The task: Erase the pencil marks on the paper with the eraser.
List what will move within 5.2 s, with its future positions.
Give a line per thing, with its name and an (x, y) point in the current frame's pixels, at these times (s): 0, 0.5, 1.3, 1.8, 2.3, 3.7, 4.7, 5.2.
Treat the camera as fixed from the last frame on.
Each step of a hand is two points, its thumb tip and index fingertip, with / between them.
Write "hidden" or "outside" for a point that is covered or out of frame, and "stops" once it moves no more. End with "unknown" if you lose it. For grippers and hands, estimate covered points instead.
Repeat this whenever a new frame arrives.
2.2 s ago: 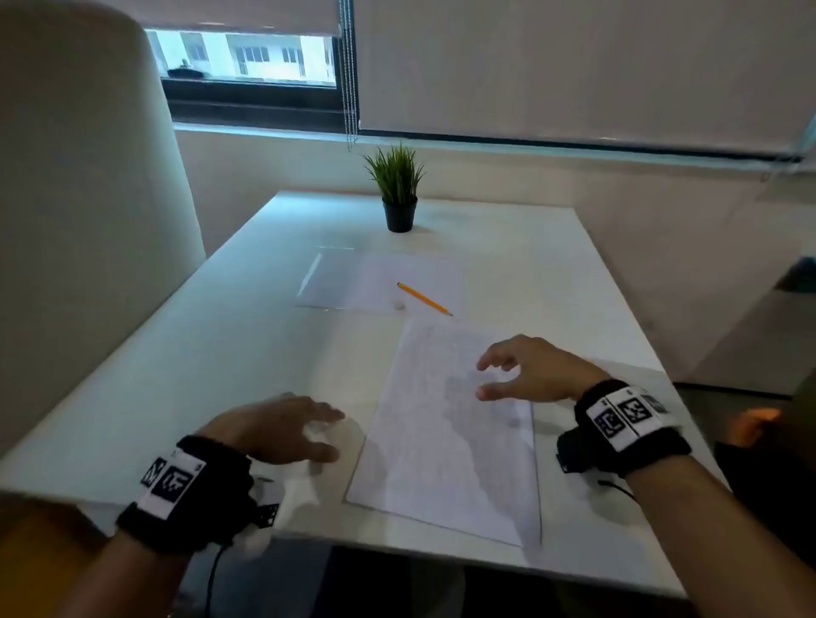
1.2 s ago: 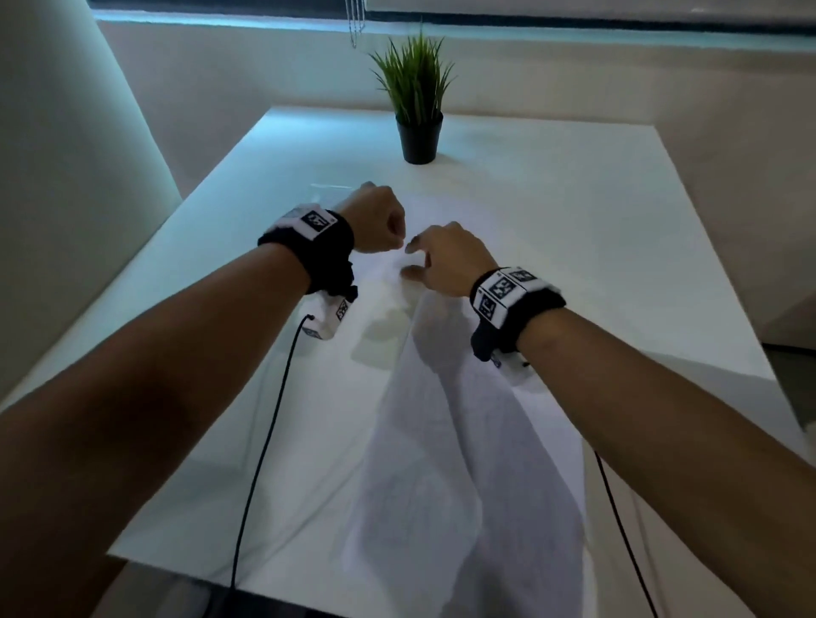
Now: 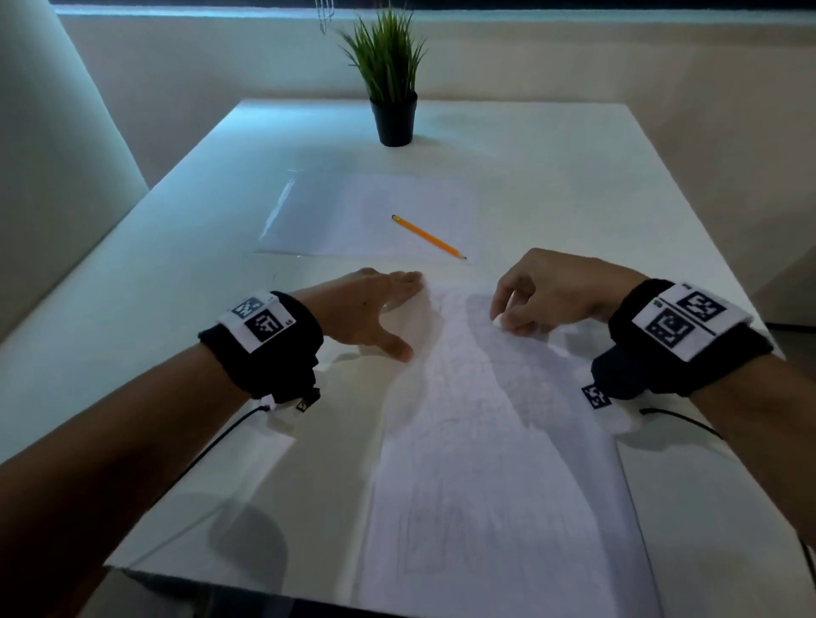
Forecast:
small white eraser: (497, 321) (428, 296) (424, 305) (424, 305) hidden hidden hidden hidden
left hand: (409, 351)/(418, 274) (412, 352)/(423, 274) (414, 353)/(428, 285) (419, 366)/(425, 277) (418, 379)/(424, 284) (414, 387)/(430, 283) stops
right hand: (500, 323)/(499, 322) (429, 288)/(429, 286) (426, 297)/(425, 299) (429, 301)/(427, 305) (431, 317)/(433, 321) (441, 314)/(443, 318) (447, 300)/(451, 305) (448, 302)/(454, 306)

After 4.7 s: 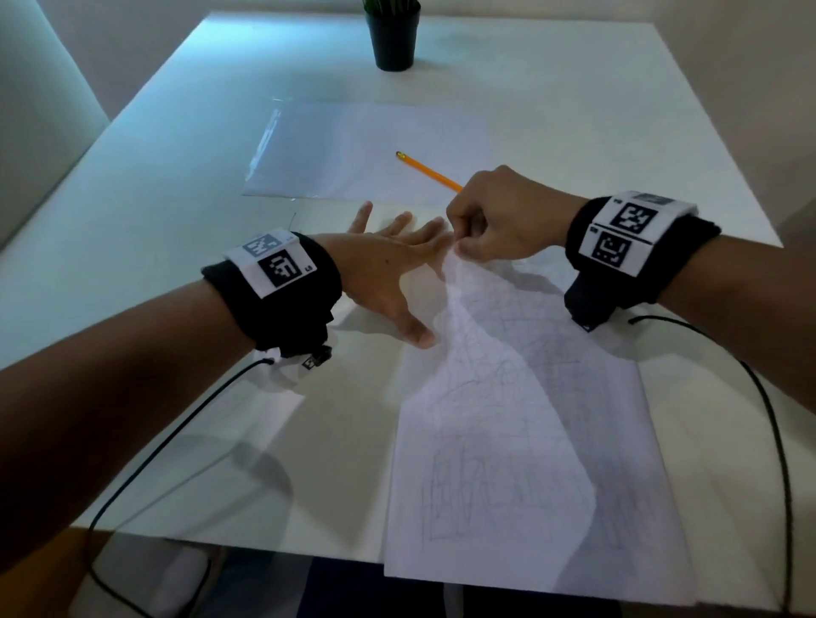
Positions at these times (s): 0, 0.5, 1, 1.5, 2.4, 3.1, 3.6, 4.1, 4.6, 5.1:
left hand: (438, 344)/(451, 228) (436, 345)/(451, 230) (436, 344)/(455, 236) (435, 345)/(449, 242) (432, 345)/(453, 241) (430, 346)/(456, 246) (434, 345)/(459, 266) (453, 332)/(460, 240) (451, 332)/(461, 235) (449, 331)/(462, 256)
right hand: (465, 247)/(471, 252) (467, 249)/(473, 253) (462, 258)/(466, 262) (454, 265)/(458, 268) (468, 258)/(476, 261) (461, 280)/(467, 283) (466, 277)/(470, 281) (470, 256)/(476, 265) (477, 257)/(479, 263) (461, 278)/(467, 282)

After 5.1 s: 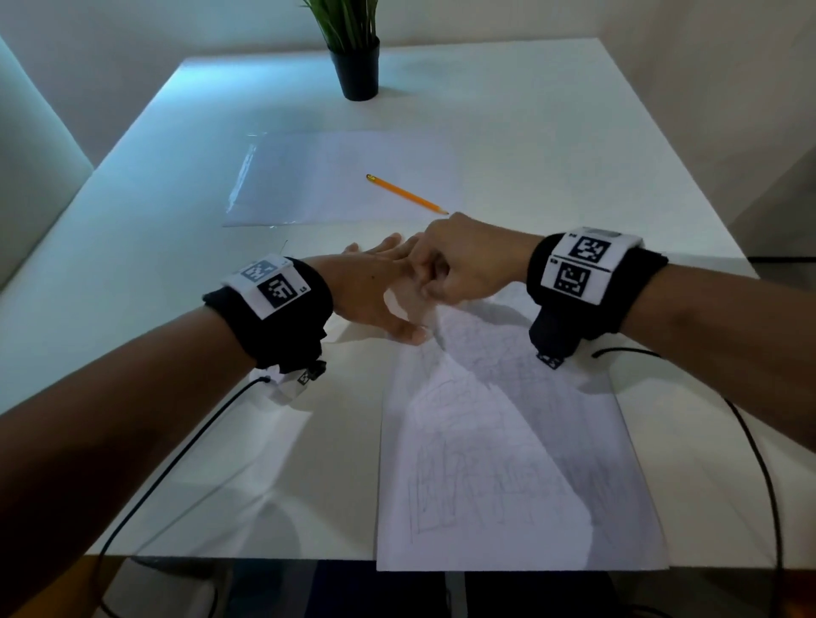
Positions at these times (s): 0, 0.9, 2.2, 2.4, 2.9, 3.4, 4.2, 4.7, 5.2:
white paper sheet with pencil marks: (506, 401) (506, 401) (506, 401) (507, 399) (497, 399) (539, 390) (529, 388) (526, 390) (513, 391)
left hand: (426, 337)/(434, 266) (425, 341)/(434, 262) (420, 326)/(403, 254) (455, 337)/(451, 266) (429, 326)/(413, 244) (437, 317)/(380, 278) (417, 320)/(404, 246) (413, 324)/(404, 245) (405, 328)/(406, 245)
right hand: (433, 287)/(438, 290) (440, 278)/(444, 283) (458, 260)/(465, 259) (457, 260)/(462, 260) (441, 248)/(444, 255) (456, 254)/(460, 254) (421, 251)/(425, 256) stops

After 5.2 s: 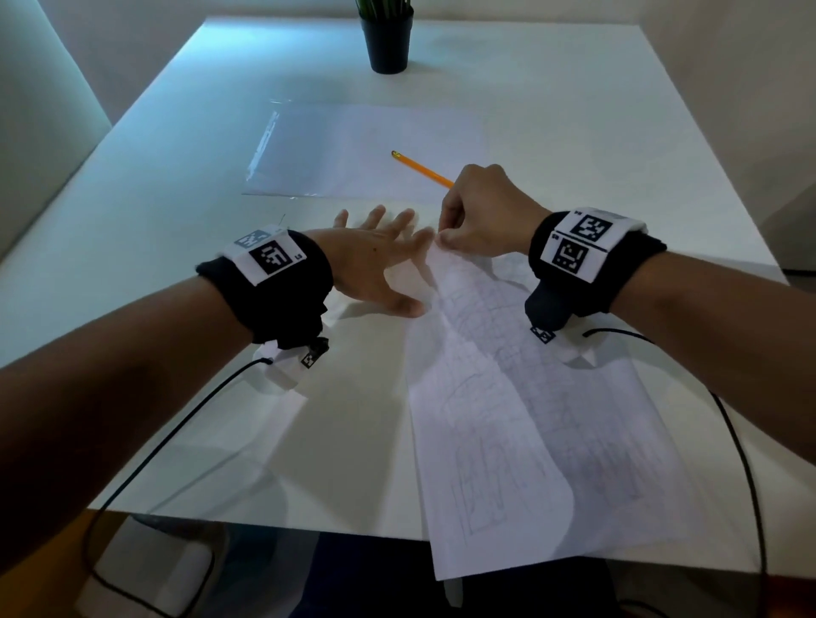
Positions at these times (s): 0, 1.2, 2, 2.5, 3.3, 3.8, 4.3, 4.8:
white paper sheet with pencil marks: (529, 382) (526, 384) (527, 386) (523, 391) (520, 397) stops
left hand: (424, 311)/(429, 226) (422, 314)/(434, 239) (423, 317)/(437, 252) (416, 321)/(433, 236) (415, 319)/(427, 224) (446, 333)/(440, 235) stops
right hand: (441, 235)/(445, 241) (428, 276)/(438, 280) (426, 284)/(434, 288) (437, 281)/(448, 284) (481, 250)/(494, 252) (457, 243)/(467, 248) (452, 252)/(464, 258) (452, 265)/(467, 269)

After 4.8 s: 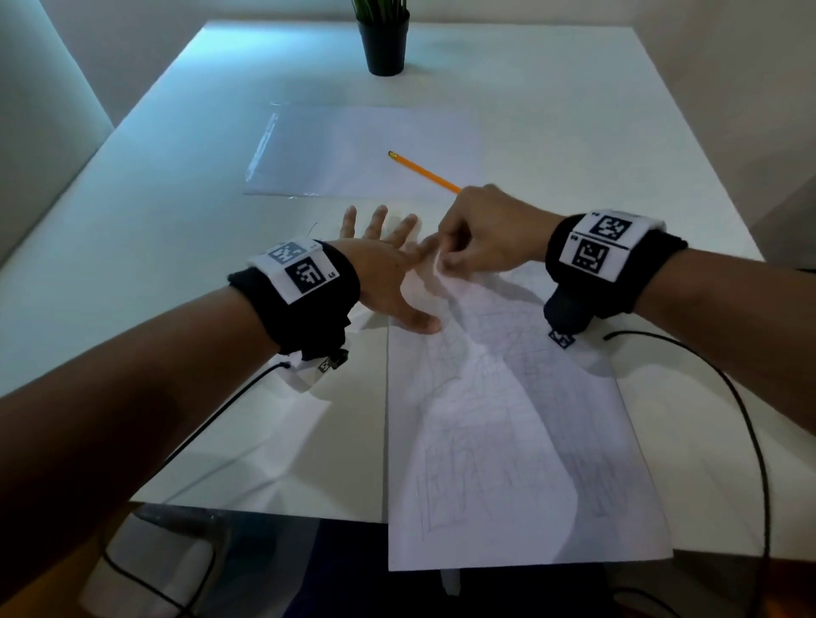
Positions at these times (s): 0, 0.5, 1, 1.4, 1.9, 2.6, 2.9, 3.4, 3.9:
left hand: (441, 330)/(436, 233) (443, 329)/(435, 231) (441, 330)/(435, 234) (441, 331)/(440, 232) (441, 330)/(437, 232) (438, 331)/(441, 232) (463, 323)/(448, 228) (469, 328)/(463, 239) (464, 330)/(457, 232)
right hand: (448, 262)/(462, 266) (453, 268)/(464, 272) (445, 275)/(454, 280) (461, 251)/(473, 256) (455, 278)/(466, 279) (469, 252)/(485, 255) (470, 257)/(479, 260) (470, 269)/(477, 273) (478, 249)/(487, 254)

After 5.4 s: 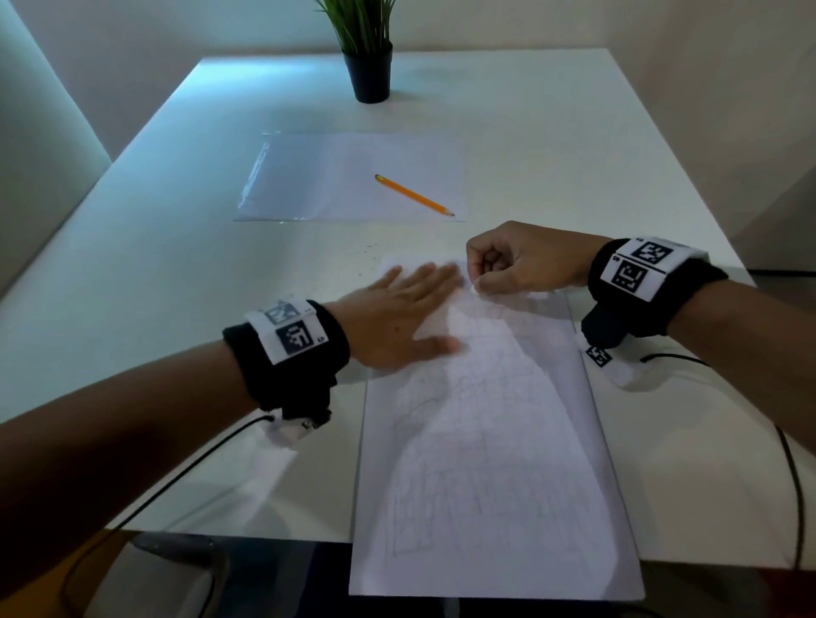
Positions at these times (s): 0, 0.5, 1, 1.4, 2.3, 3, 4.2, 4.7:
left hand: (457, 344)/(453, 275) (435, 354)/(413, 252) (438, 350)/(422, 253) (441, 350)/(420, 251) (441, 368)/(434, 256) (440, 370)/(430, 256) (459, 362)/(448, 260) (457, 366)/(452, 263)
right hand: (481, 289)/(482, 289) (467, 288)/(471, 287) (444, 271)/(449, 272) (441, 258)/(446, 261) (434, 296)/(445, 299) (444, 289)/(454, 294) (464, 284)/(470, 286) (458, 300)/(465, 301)

